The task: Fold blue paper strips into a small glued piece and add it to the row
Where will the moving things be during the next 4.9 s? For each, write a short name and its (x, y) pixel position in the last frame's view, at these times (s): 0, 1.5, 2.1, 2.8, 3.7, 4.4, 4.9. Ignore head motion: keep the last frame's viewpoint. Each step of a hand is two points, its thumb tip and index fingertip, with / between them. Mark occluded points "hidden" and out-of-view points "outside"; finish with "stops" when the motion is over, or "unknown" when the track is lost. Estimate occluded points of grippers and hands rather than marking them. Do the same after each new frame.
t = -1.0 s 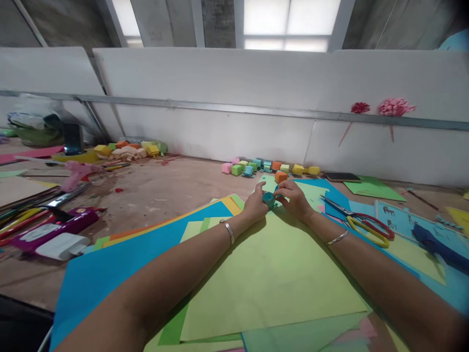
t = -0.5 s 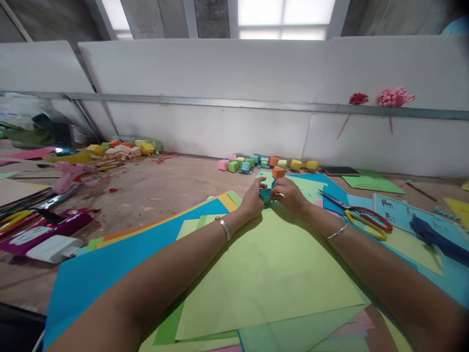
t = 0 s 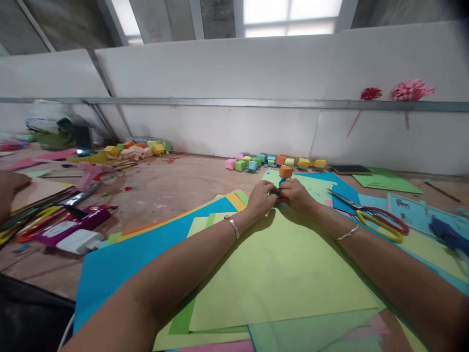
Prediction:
left hand: (272, 196)/(280, 194) (273, 193)/(277, 194) (263, 195)/(268, 177) (270, 199)/(269, 182) (271, 195)/(266, 196) (269, 196)/(271, 201) (263, 193)/(263, 181)
right hand: (273, 196)/(280, 201) (279, 190)/(280, 197) (284, 188)/(277, 182) (283, 191)/(279, 179) (280, 195)/(279, 191) (279, 194)/(277, 198) (296, 181)/(291, 176)

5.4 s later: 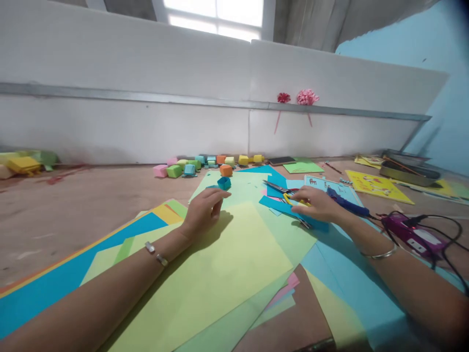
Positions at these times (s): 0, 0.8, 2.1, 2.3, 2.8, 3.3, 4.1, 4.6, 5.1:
blue paper strip: (292, 211) (246, 217) (235, 234) (235, 235) (238, 240) (243, 239) (240, 232) (239, 243) (241, 245)
left hand: (219, 198)/(229, 195) (234, 203)/(238, 205) (215, 245)/(216, 250) (215, 245)/(214, 251) (210, 253)/(215, 256) (218, 247)/(219, 255) (213, 233)/(224, 229) (234, 264)/(228, 235) (226, 244)/(226, 250)
right hand: (292, 207)/(290, 201) (254, 212)/(257, 218) unknown

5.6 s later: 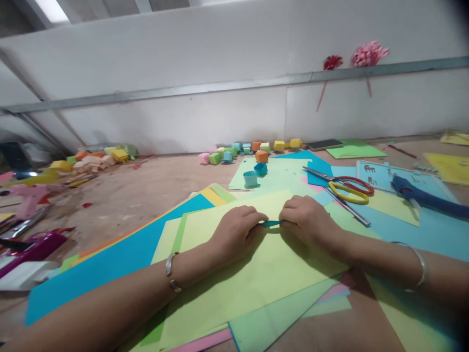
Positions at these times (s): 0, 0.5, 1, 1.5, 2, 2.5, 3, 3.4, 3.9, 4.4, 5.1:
blue paper strip: (271, 224) (272, 228) (273, 220) (273, 217) (273, 219) (272, 225) (273, 211) (273, 212) (275, 215) stops
left hand: (262, 223)/(268, 224) (265, 225)/(267, 232) (258, 219)/(260, 223) (254, 214)/(256, 222) (263, 217)/(261, 221) (265, 225)/(261, 230) (253, 215)/(251, 216) (254, 214)/(256, 213) (255, 218)/(254, 225) (256, 217)/(261, 219) (268, 218)/(269, 224)
right hand: (285, 217)/(289, 227) (275, 224)/(275, 229) (286, 215)/(289, 223) (286, 213)/(288, 220) (286, 215)/(285, 224) (280, 219)/(281, 228) (286, 212)/(284, 206) (293, 210)/(294, 218) (297, 212)/(298, 221) (290, 215)/(290, 222) (290, 211)/(288, 220)

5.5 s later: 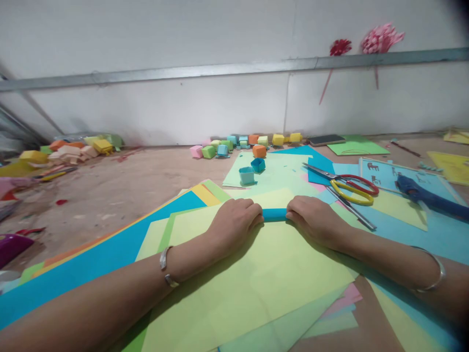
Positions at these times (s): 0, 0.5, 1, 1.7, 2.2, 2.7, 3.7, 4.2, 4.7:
blue paper strip: (275, 214) (272, 214) (273, 215) (274, 214) (275, 214) (273, 213) (275, 213) (268, 214) (252, 216)
left hand: (259, 216)/(254, 221) (255, 213)/(250, 217) (254, 214)/(248, 216) (255, 211)/(248, 214) (254, 214)/(252, 213) (264, 219)/(272, 220) (264, 218)/(271, 221) (260, 221)/(269, 220) (214, 224)/(224, 224)
right hand: (289, 212)/(292, 219) (287, 213)/(294, 218) (291, 211)/(299, 216) (292, 211)/(299, 215) (293, 211)/(299, 215) (287, 218)/(278, 218) (300, 215)/(302, 223) (285, 222)/(282, 229) (285, 222)/(281, 227)

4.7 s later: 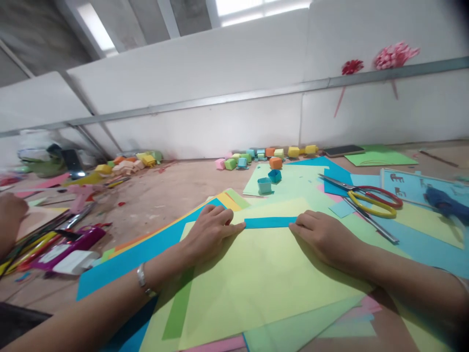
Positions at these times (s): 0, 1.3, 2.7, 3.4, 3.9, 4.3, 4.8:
blue paper strip: (270, 222) (284, 223) (285, 223) (278, 225) (282, 225) (281, 225) (285, 224)
left hand: (236, 227)/(245, 228) (272, 225)/(269, 222) (272, 225)/(276, 227) (248, 226)/(247, 235) (251, 226)/(254, 234) (256, 241)/(260, 245) (258, 236)/(264, 236)
right hand: (300, 229)/(296, 234) (300, 220)/(294, 214) (296, 219)/(297, 223) (296, 218)/(303, 224) (297, 219)/(305, 226) (304, 220)/(305, 229) (312, 227)/(309, 231)

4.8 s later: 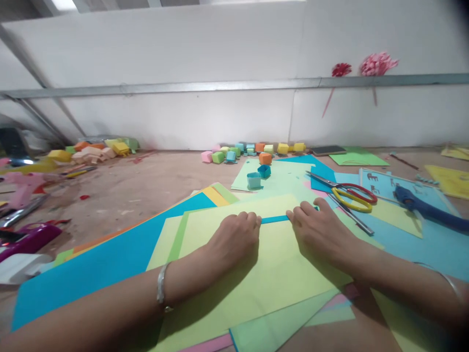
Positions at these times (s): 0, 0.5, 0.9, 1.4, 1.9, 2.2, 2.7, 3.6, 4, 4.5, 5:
blue paper strip: (273, 219) (273, 219) (275, 218) (267, 259) (275, 264) (274, 264) (271, 264) (301, 230) (313, 217) (377, 165) (311, 202)
left hand: (246, 231)/(252, 231) (242, 230)/(250, 233) (243, 232)/(250, 230) (322, 217)/(316, 236) (317, 222)/(323, 240) (320, 228)/(321, 241) (321, 235)/(325, 249) (314, 227)/(322, 240) (315, 224)/(323, 237) (306, 219)/(318, 232) (310, 198)/(306, 213)
right hand: (299, 221)/(296, 225) (334, 219)/(334, 232) (316, 214)/(309, 212) (314, 216)/(304, 208) (315, 221)/(311, 215) (319, 223)/(313, 216) (310, 227)/(317, 231) (334, 180)/(341, 192) (322, 190)/(336, 210) (376, 151)/(391, 168) (317, 201)/(312, 216)

